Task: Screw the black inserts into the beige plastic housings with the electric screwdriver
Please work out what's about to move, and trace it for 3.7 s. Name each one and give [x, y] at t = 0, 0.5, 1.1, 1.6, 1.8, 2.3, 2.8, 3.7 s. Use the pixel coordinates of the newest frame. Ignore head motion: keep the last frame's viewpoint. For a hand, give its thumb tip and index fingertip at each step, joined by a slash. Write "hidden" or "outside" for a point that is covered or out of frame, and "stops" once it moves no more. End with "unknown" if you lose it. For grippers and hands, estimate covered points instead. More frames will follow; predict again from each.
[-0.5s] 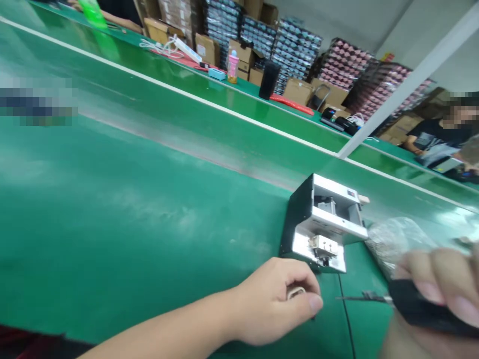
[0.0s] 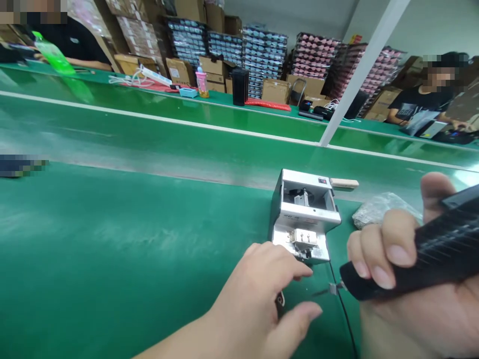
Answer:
black electric screwdriver: [430, 245] outside outside outside outside outside outside hidden
left hand: [314, 306]/[313, 278] [337, 300]/[347, 314] [328, 305]/[347, 328] [328, 305]/[342, 323] [325, 303]/[330, 315] [329, 313]/[342, 325] [321, 300]/[326, 302] [353, 319]/[376, 337]

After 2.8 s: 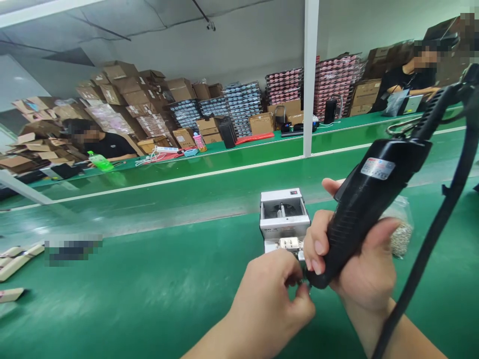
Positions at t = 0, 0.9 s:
black electric screwdriver: [364, 211] [374, 209]
left hand: [295, 291]/[295, 290] [310, 296]/[330, 307]
right hand: [405, 210]/[328, 183] [460, 219]/[333, 183]

